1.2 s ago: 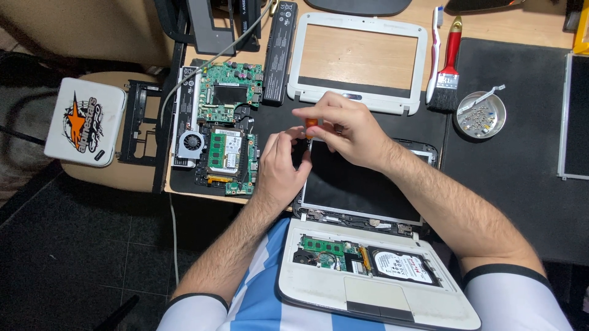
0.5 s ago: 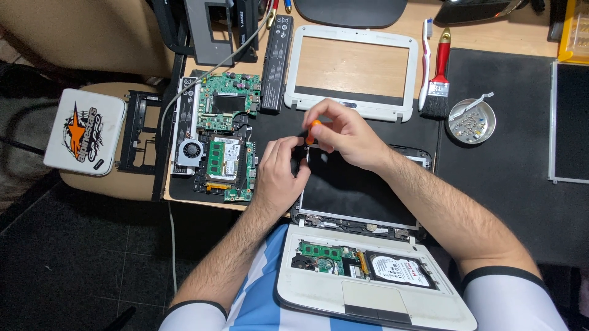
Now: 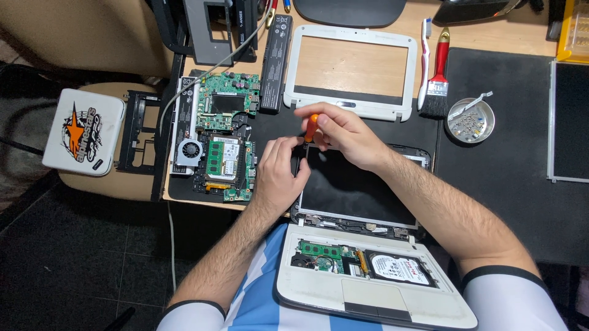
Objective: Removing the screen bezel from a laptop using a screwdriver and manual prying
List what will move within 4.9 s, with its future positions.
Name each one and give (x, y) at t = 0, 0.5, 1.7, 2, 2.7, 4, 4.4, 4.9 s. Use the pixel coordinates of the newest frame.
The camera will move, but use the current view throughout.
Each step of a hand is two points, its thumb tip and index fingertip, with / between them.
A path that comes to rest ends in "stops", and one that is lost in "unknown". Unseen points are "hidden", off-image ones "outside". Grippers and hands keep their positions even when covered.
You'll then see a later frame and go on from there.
right hand: (318, 117)/(298, 116) (309, 130)/(305, 122) (320, 118)/(302, 110) (318, 120)/(301, 112) (318, 125)/(297, 120) (318, 125)/(305, 113) (323, 116)/(309, 109) (319, 118)/(308, 111)

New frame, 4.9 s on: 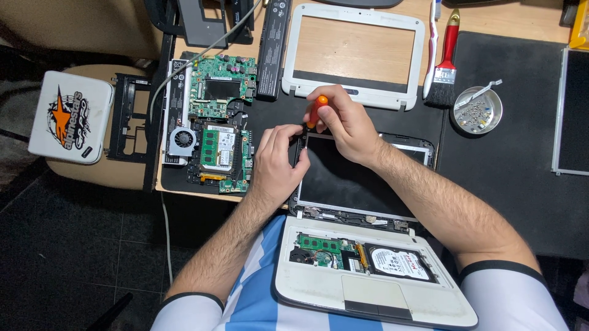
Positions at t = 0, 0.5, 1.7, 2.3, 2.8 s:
orange-handled screwdriver: (313, 119) (308, 127) (310, 124) (326, 113) (490, 113)
right hand: (320, 106)/(308, 98) (314, 117)/(301, 109) (316, 118)/(306, 100) (340, 99)/(323, 91) (461, 114)/(472, 106)

